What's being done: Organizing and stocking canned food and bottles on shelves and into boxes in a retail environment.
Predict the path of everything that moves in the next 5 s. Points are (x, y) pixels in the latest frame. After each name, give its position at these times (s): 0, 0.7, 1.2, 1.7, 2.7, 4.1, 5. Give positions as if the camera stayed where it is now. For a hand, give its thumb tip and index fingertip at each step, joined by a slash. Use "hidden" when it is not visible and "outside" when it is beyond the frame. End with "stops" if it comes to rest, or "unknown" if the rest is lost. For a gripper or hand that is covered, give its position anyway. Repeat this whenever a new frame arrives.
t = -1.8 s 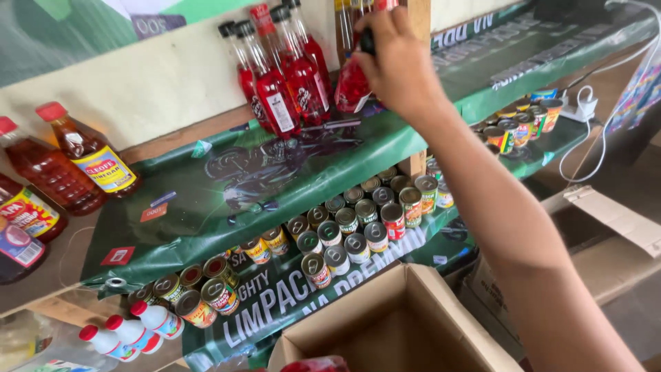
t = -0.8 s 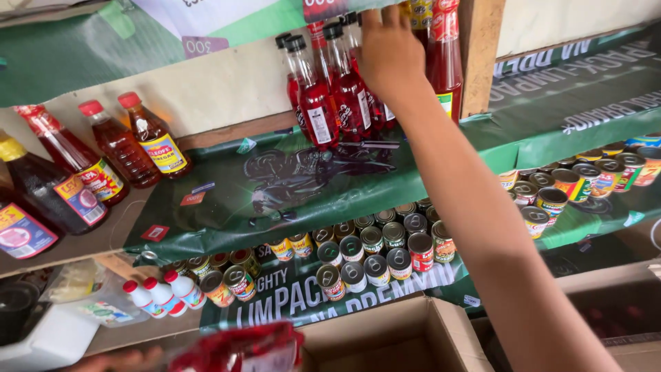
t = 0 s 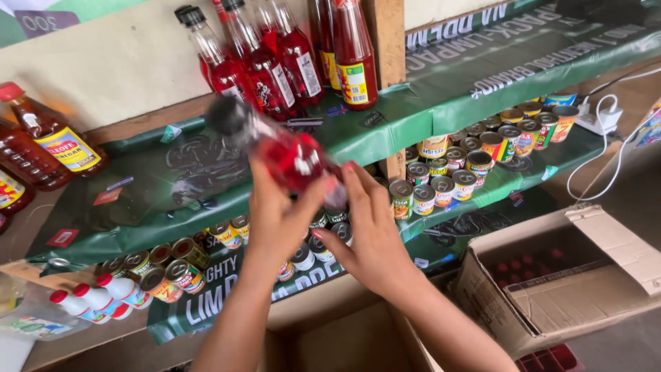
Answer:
large plain cardboard box: (336, 333) (357, 353) (352, 362) (351, 365) (348, 360) (342, 358) (343, 369)
right hand: (323, 232)/(350, 168) outside/(448, 366) outside outside outside outside outside

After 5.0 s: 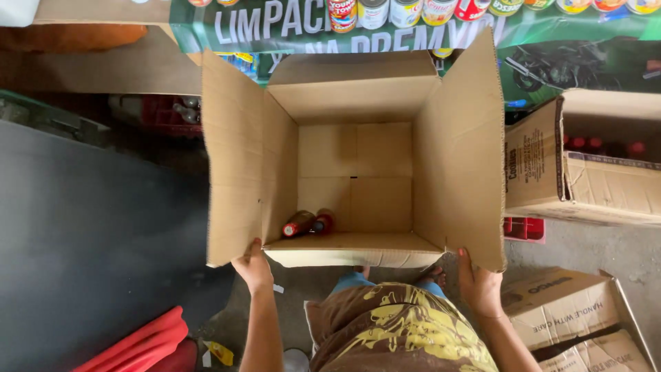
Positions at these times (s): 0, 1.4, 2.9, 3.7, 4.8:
red drink bottle with black cap: (322, 221) (342, 200) hidden hidden outside
large plain cardboard box: (353, 170) (351, 177) (371, 137) (365, 177) (370, 157)
left hand: (256, 238)/(246, 234) (345, 206)/(339, 192) unknown
right hand: (464, 249)/(467, 241) (448, 242)/(452, 238) (420, 188)/(425, 172) (450, 213)/(451, 188) (431, 205)/(437, 177)

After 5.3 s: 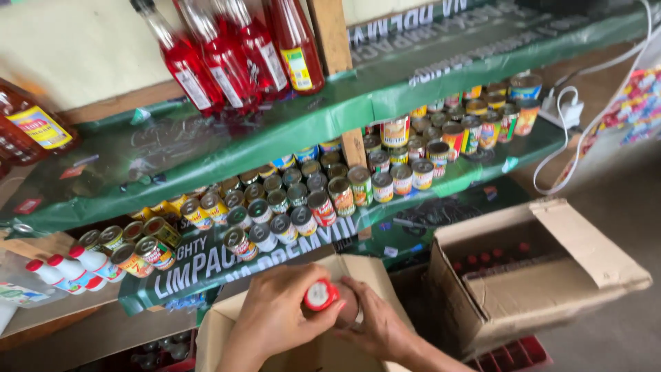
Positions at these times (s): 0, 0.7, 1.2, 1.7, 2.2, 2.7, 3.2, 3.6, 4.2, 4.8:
ketchup bottle with red cap: (335, 302) (346, 37) hidden hidden hidden hidden hidden hidden hidden hidden
large plain cardboard box: (299, 325) (299, 325) (299, 325) (306, 359) (311, 363) outside outside outside (301, 366) (288, 366)
left hand: (335, 301)/(321, 279) outside/(291, 352) outside outside outside outside outside outside outside outside
right hand: (337, 333)/(348, 277) (333, 72)/(356, 28) (372, 117)/(379, 80) outside outside outside outside outside outside outside

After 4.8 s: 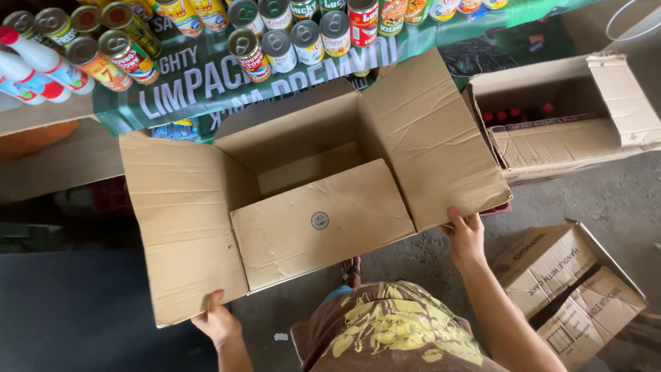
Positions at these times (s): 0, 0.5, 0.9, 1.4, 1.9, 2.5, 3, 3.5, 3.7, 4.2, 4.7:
large plain cardboard box: (310, 191) (316, 208) (304, 215) (312, 204) (325, 208) (382, 234) (475, 278) (541, 304) (572, 305) outside outside
left hand: (218, 293)/(207, 292) (292, 312)/(256, 268) (251, 223)/(213, 205) (234, 159)/(232, 150) (241, 182)/(238, 166) (302, 208)/(306, 190) (447, 195)/(453, 191) (551, 217)/(553, 213) (603, 217)/(609, 214) outside (622, 306)/(611, 298)
right hand: (455, 210)/(455, 204) (429, 262)/(431, 240) (389, 282)/(375, 236) (407, 257)/(436, 245) (428, 267)/(428, 268) (484, 320)/(473, 317) (528, 357)/(512, 354) outside outside outside outside

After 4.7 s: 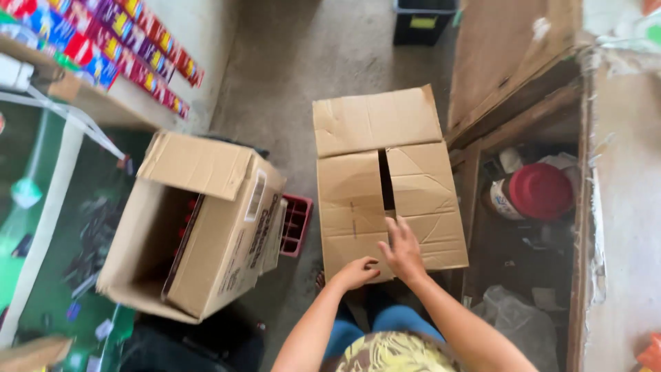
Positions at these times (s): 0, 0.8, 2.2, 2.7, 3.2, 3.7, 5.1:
printed cardboard cookie box holding cola bottles: (196, 227) (196, 227) (202, 225) (205, 246) (207, 235) (202, 233) (210, 242)
left hand: (376, 275)/(373, 263) outside (192, 362)/(185, 354) (188, 364)/(155, 362) (203, 351)/(193, 345) (199, 327)/(187, 319) (201, 219)/(185, 202)
right hand: (382, 250)/(392, 227) (314, 287)/(317, 270) (149, 308)/(161, 289) (229, 315)/(223, 289) (228, 251)/(249, 222) (249, 183)/(266, 163) (225, 165)/(220, 155)

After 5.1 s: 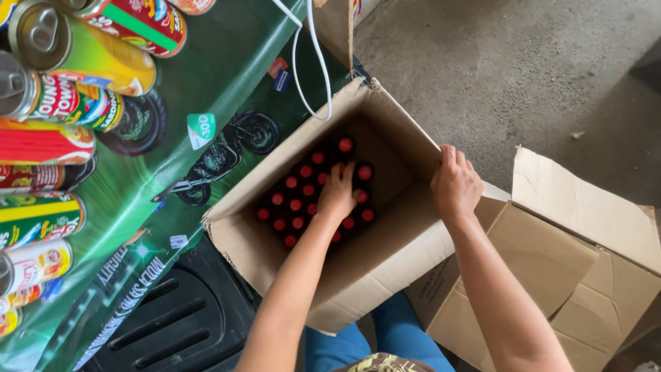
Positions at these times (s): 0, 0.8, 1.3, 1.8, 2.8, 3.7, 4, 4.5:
printed cardboard cookie box holding cola bottles: (336, 207) (338, 217) (346, 200) (359, 184) (370, 159) (338, 156) stops
cola bottle with red cap and label: (345, 147) (345, 147) (345, 147) (345, 147) (321, 168) (150, 247) (150, 208) (99, 194)
cola bottle with red cap and label: (365, 174) (365, 174) (365, 174) (365, 174) (365, 174) (352, 175) (352, 167) (239, 178)
left hand: (355, 192)/(351, 163) (234, 215)/(217, 208) (239, 216)/(223, 211) (246, 218)/(228, 216) (321, 177)/(303, 141) (180, 238)/(144, 247) (178, 203)/(147, 208) (133, 187)/(102, 201)
right hand: (438, 163)/(441, 149) (443, 182)/(444, 168) (432, 166)/(439, 155) (416, 140)/(422, 118) (321, 161)/(322, 141) (361, 167)/(354, 160) (354, 153)/(348, 146) (257, 159)/(236, 141)

